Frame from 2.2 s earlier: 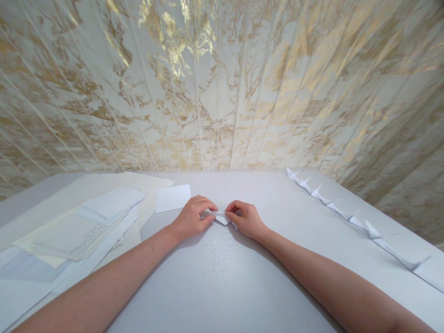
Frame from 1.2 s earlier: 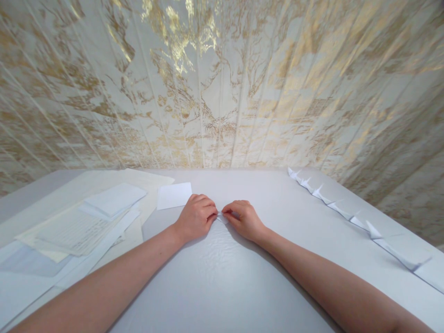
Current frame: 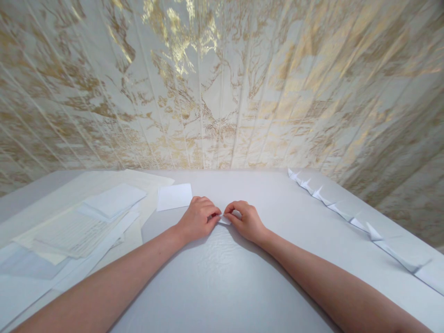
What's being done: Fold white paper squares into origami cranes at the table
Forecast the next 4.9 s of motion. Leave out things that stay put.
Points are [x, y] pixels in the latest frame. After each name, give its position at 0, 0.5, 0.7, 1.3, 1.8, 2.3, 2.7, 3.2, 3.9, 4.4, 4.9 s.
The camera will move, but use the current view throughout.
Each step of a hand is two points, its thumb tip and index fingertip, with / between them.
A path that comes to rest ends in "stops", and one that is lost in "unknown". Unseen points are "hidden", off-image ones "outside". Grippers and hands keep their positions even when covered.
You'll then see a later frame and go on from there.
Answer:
partly folded white paper crane: [223, 219] [222, 208] [222, 208] [223, 209] [224, 214] [222, 217] [221, 214] stops
left hand: [220, 217]/[219, 218] [217, 215]/[220, 202] [220, 220]/[222, 200] [218, 210]/[222, 208] [221, 212]/[221, 213] [219, 214]/[218, 219] [215, 209]/[214, 215] [223, 214]/[221, 205] [217, 211]/[214, 206] [215, 207]/[210, 205] [218, 209]/[218, 211]
right hand: [226, 215]/[225, 216] [233, 208]/[230, 212] [234, 208]/[231, 214] [229, 209]/[229, 214] [228, 211]/[228, 215] [223, 216]/[225, 220] [229, 211]/[229, 216] [226, 216]/[226, 216] [228, 208]/[229, 214] [229, 208]/[229, 214] [226, 212]/[226, 215]

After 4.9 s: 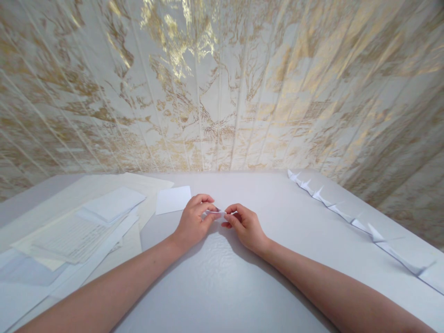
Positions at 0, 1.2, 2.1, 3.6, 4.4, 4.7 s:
left hand: [217, 212]/[217, 214] [222, 211]/[211, 211] [218, 214]/[224, 211] [215, 210]/[217, 202] [216, 211]/[215, 205] [216, 209]/[215, 205]

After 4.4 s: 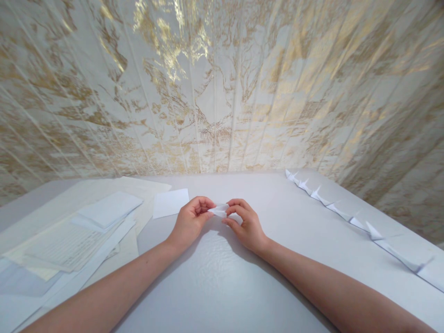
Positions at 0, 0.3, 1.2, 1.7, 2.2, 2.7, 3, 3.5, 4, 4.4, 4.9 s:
partly folded white paper crane: [219, 211] [220, 212] [219, 217] [218, 216] [218, 216] [218, 217] [216, 221] [218, 224] [215, 218] [216, 213] [215, 218]
left hand: [214, 213]/[213, 207] [214, 212]/[212, 207] [213, 213]/[209, 211] [216, 213]/[211, 207] [216, 213]/[211, 206] [215, 214]/[212, 213] [215, 217]/[214, 221] [215, 218]/[218, 222] [213, 211]/[211, 216] [220, 214]/[216, 225] [219, 212]/[215, 220]
right hand: [224, 219]/[225, 218] [224, 219]/[226, 222] [221, 223]/[225, 226] [218, 228]/[226, 224] [219, 227]/[225, 224] [221, 224]/[223, 224] [222, 222]/[225, 226] [221, 221]/[223, 223] [226, 216]/[224, 219] stops

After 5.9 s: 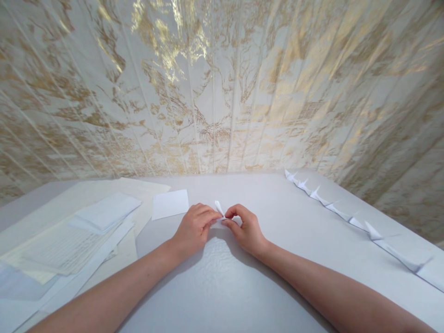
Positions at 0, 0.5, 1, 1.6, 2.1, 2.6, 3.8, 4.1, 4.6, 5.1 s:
partly folded white paper crane: [219, 216] [217, 224] [220, 228] [221, 229] [221, 231] [222, 223] [218, 217] [214, 216] [214, 217] [216, 221]
left hand: [215, 218]/[223, 219] [213, 213]/[216, 212] [218, 221]/[223, 224] [216, 223]/[222, 226] [218, 223]/[221, 229] [220, 224]/[222, 219] [215, 214]/[210, 205] [212, 220]/[211, 201] [219, 223]/[220, 216] [221, 226]/[222, 220]
right hand: [225, 219]/[226, 220] [225, 220]/[224, 225] [225, 222]/[225, 227] [226, 220]/[227, 223] [224, 221]/[227, 224] [226, 216]/[231, 216] [229, 221]/[221, 222] [223, 222]/[222, 209] [224, 220]/[222, 223] [226, 228]/[226, 235]

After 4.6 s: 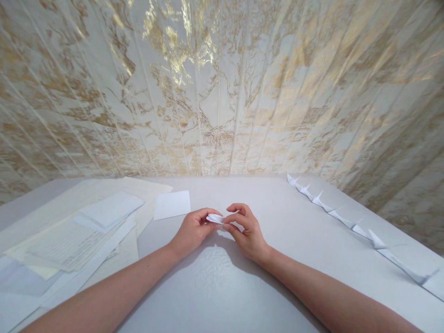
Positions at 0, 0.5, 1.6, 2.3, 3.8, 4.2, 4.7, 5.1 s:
partly folded white paper crane: [216, 219] [218, 223] [221, 220] [218, 225] [213, 237] [214, 240] [216, 244] [214, 246]
left hand: [220, 226]/[221, 219] [222, 228]/[223, 222] [221, 220]/[222, 214] [216, 215]/[216, 206] [215, 220]/[214, 219] [216, 222]/[216, 221] [208, 238]/[216, 235] [205, 244]/[212, 242]
right hand: [226, 223]/[223, 225] [227, 230]/[227, 237] [225, 222]/[229, 215] [227, 222]/[222, 217] [222, 237]/[216, 234] [223, 236]/[215, 234] [225, 236]/[215, 239] [219, 238]/[219, 241]

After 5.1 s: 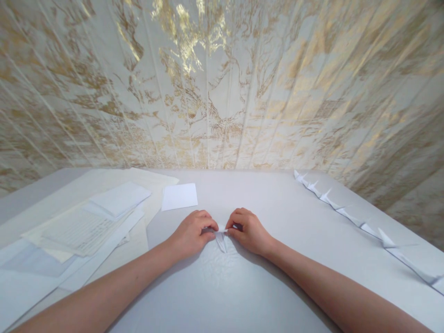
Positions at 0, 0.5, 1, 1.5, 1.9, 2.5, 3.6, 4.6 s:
left hand: [212, 235]/[219, 234] [213, 231]/[216, 235] [214, 233]/[214, 236] [214, 232]/[213, 236] [216, 229]/[214, 236] [216, 231]/[213, 233] [222, 224]/[216, 216] [207, 222]/[217, 229]
right hand: [226, 230]/[225, 233] [226, 229]/[226, 232] [227, 232]/[227, 233] [226, 230]/[226, 233] [224, 227]/[225, 232] [224, 231]/[226, 229] [226, 228]/[230, 222] [233, 235]/[222, 238]

